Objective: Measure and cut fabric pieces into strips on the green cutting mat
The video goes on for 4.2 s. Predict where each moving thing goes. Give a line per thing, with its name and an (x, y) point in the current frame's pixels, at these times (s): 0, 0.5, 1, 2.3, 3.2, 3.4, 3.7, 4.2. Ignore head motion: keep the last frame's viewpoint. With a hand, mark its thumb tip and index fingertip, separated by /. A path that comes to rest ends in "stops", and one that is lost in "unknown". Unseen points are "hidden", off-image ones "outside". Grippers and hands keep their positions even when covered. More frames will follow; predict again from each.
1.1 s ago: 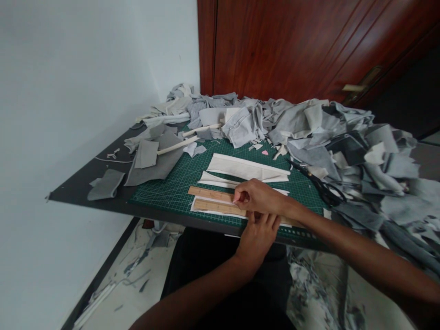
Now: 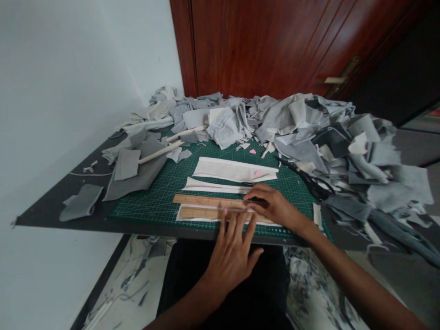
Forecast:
tan wooden ruler: (234, 215) (234, 215) (234, 215) (238, 220) (238, 222) stops
left hand: (259, 242)/(255, 213) (219, 228)/(224, 215) (215, 215)/(222, 202) (218, 215)/(221, 216) (220, 203)/(223, 203) (220, 203)/(223, 203) (219, 203)/(225, 202) (226, 219)/(225, 199)
right hand: (249, 204)/(245, 201) (246, 203)/(241, 199) (248, 203)/(245, 204) (254, 224)/(249, 218) (256, 227)/(251, 221) (256, 229)/(251, 221) (254, 233)/(250, 221) (256, 234)/(251, 221)

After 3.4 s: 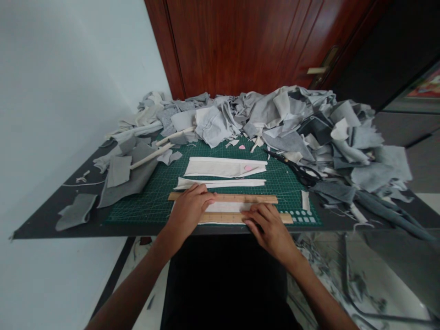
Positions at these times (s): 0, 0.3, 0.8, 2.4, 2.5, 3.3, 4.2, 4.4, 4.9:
black scissors: (298, 169) (298, 169) (298, 169) (343, 211) (339, 208) (317, 207) (311, 206) stops
left hand: (212, 201)/(215, 200) (211, 200)/(217, 199) (218, 215)/(216, 196) stops
right hand: (247, 221)/(242, 214) (246, 225)/(241, 214) (247, 226)/(241, 215) (342, 201)/(347, 218) (353, 217)/(351, 224) (335, 220)/(330, 218) (330, 218)/(334, 215) stops

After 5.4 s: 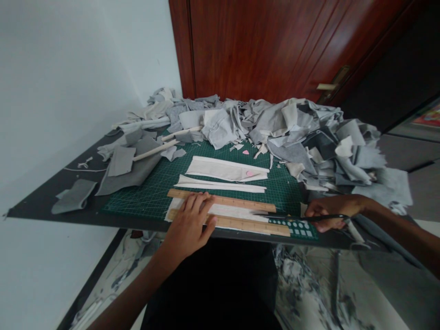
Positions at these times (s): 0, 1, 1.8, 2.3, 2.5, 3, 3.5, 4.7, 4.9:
black scissors: (302, 218) (299, 218) (299, 220) (298, 221) (298, 222) (291, 219) (286, 218) (277, 218) (276, 217)
right hand: (321, 233)/(323, 228) (313, 233)/(320, 226) (316, 235)/(323, 231) (316, 236)/(323, 232) (324, 234)/(323, 232) (315, 230)/(310, 229) (305, 231)/(309, 225) (293, 231)/(297, 226) (293, 228)/(298, 225)

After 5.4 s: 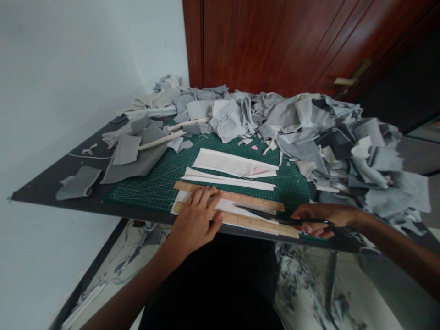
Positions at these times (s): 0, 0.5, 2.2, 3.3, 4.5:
black scissors: (285, 220) (284, 220) (270, 208) (258, 209) (251, 209)
left hand: (221, 213)/(223, 195) (221, 213)/(223, 194) (222, 215)/(221, 193) (212, 215)/(214, 180) (213, 215)/(211, 176)
right hand: (302, 234)/(308, 229) (299, 232)/(306, 229) (287, 222)/(292, 219) (270, 220)/(279, 216) (259, 221)/(269, 217)

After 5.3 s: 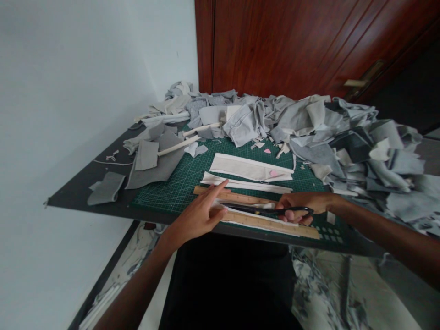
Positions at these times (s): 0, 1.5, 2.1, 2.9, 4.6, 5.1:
black scissors: (268, 211) (255, 207) (247, 208) (243, 207) (325, 183) (332, 188)
left hand: (224, 210)/(228, 181) (213, 210)/(216, 186) (214, 210)/(214, 184) (214, 211)/(212, 179) (213, 209)/(220, 197) (212, 209)/(219, 200)
right hand: (282, 223)/(289, 220) (270, 224)/(273, 220) (259, 225)/(270, 215) (256, 225)/(266, 216) (333, 190)/(331, 191) (272, 204)/(271, 202)

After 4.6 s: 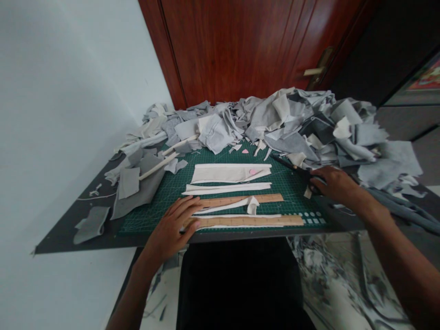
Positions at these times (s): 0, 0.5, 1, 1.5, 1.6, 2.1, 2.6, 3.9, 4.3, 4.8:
tan wooden ruler: (243, 221) (243, 221) (243, 221) (240, 221) (241, 221) (241, 226) (239, 215) (218, 213) (221, 214) (245, 220)
narrow white fabric offcut: (227, 207) (227, 207) (246, 204) (262, 204) stops
left hand: (199, 222)/(205, 207) (198, 221)/(204, 211) (199, 221)/(204, 210) (200, 220)/(204, 210) (200, 221)/(205, 211) (200, 224)/(203, 212) (193, 220)/(193, 215) (186, 221)/(203, 212) (190, 213)/(193, 205) (194, 217)/(193, 216)
right hand: (311, 176)/(310, 177) (255, 203)/(254, 202) (295, 195)/(292, 196) (291, 224)/(288, 216) (292, 224)/(290, 217) (298, 228)/(297, 222) (299, 211)/(294, 211) (276, 216)/(266, 197) (287, 220)/(271, 214) (300, 222)/(289, 221)

